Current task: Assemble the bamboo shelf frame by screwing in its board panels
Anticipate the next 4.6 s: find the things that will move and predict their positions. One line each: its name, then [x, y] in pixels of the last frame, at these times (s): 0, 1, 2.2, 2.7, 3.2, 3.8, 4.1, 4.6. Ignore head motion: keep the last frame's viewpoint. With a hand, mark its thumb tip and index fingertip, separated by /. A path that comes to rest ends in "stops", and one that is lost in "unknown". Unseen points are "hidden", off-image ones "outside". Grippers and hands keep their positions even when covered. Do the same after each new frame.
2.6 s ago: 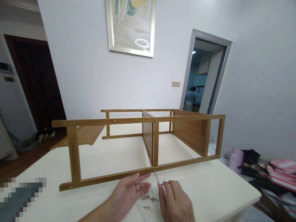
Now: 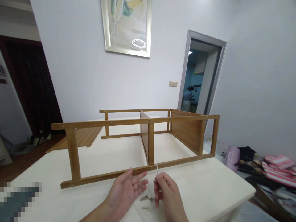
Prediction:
small metal hex key: [157, 171] [159, 166] hidden hidden [159, 168] [167, 162] [167, 162] [171, 163]
left hand: [135, 168]/[137, 176] [140, 177]/[142, 178] unknown
right hand: [157, 172]/[156, 184] [163, 168]/[162, 174] unknown

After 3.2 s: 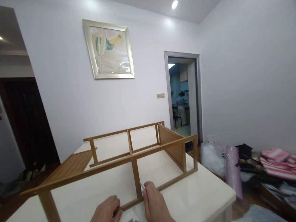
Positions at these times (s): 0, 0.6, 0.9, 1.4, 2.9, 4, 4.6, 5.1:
bamboo shelf frame: [132, 158] [132, 153] [132, 149] [130, 150] [129, 150] [127, 150] [127, 150] [130, 155]
small metal hex key: [142, 186] [147, 179] [147, 179] [148, 180] [132, 165] [129, 164] [128, 164] [130, 169]
left hand: [119, 208]/[119, 211] [128, 175]/[130, 165] [135, 161]/[131, 152] [133, 159]/[130, 154] [131, 160]/[130, 153] [130, 161]/[129, 154] [130, 161]/[130, 153] [125, 165]/[127, 156]
right hand: [146, 191]/[143, 192] [149, 186]/[147, 189] [151, 186]/[148, 188] [152, 187]/[151, 186] [136, 171]/[131, 164] [132, 171]/[128, 169] [136, 174]/[128, 165] [130, 172]/[130, 168]

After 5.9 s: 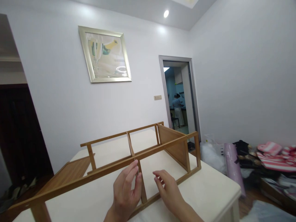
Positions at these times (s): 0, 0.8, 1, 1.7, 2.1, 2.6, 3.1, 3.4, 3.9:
bamboo shelf frame: [133, 157] [133, 157] [133, 157] [133, 157] [133, 157] [131, 152] [130, 149] stops
small metal hex key: [138, 169] hidden hidden [136, 164] [136, 164] [127, 161] [125, 160] stops
left hand: [137, 173]/[139, 168] [135, 165]/[138, 163] [136, 168]/[136, 166] [135, 168]/[134, 166] [136, 170]/[139, 167] [126, 168]/[131, 164] [127, 163]/[122, 164] [126, 164]/[122, 167] [125, 167]/[125, 165]
right hand: [157, 178]/[153, 175] [157, 194]/[155, 198] [157, 194]/[155, 198] [158, 195]/[155, 199] [157, 169]/[150, 160] [137, 155]/[133, 151] [136, 161]/[132, 150] stops

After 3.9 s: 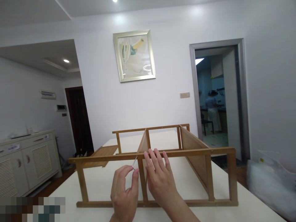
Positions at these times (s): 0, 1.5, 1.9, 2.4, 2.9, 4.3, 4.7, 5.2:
left hand: [134, 170]/[134, 169] [132, 156]/[137, 164] [134, 165]/[131, 159] [133, 167]/[133, 163] [134, 170]/[140, 165] [132, 170]/[136, 166] [131, 168]/[134, 164] [129, 164]/[136, 161]

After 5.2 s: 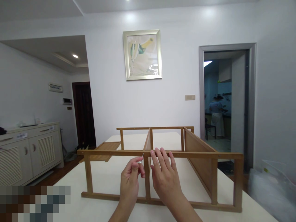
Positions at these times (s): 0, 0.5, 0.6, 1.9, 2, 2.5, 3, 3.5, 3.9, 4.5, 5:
bamboo shelf frame: [148, 149] [148, 150] [147, 150] [148, 155] [149, 155] [149, 154] [152, 151] [151, 150] [156, 146] [154, 147] [152, 146]
small metal hex key: [141, 161] [140, 161] [140, 161] [120, 183] [116, 181] [115, 184] [126, 189] [124, 192] [97, 178] hidden hidden
left hand: [135, 161]/[142, 159] [136, 158]/[143, 160] [135, 159]/[143, 161] [118, 184]/[121, 187] [116, 185]/[119, 185] [117, 188]/[119, 194] [127, 193]/[129, 200] [121, 200]/[126, 205] [94, 179]/[100, 182] [113, 183]/[116, 191] [124, 186]/[127, 195]
right hand: [156, 164]/[151, 151] [156, 165]/[151, 152] [156, 164]/[151, 152] [160, 198]/[154, 196] [163, 200]/[158, 200] [164, 197]/[160, 202] [172, 186]/[168, 188] [175, 180]/[171, 179] [178, 176]/[173, 175] [165, 176]/[164, 178] [169, 178]/[168, 168]

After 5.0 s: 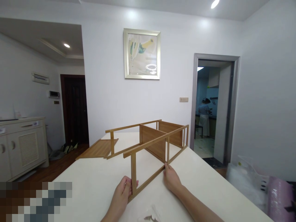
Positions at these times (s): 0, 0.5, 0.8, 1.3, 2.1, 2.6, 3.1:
small metal hex key: hidden hidden hidden hidden hidden [124, 193] [137, 208]
left hand: [130, 177]/[132, 185] [149, 176]/[150, 185] [131, 166]/[133, 173] [109, 163]/[108, 168] [112, 186]/[113, 190] [125, 203]/[125, 209] [137, 219]/outside
right hand: [167, 170]/[165, 163] [169, 168]/[168, 159] [162, 174]/[160, 170] [155, 188]/[158, 191] [176, 178]/[173, 177] [181, 174]/[179, 173] [181, 174]/[179, 174]

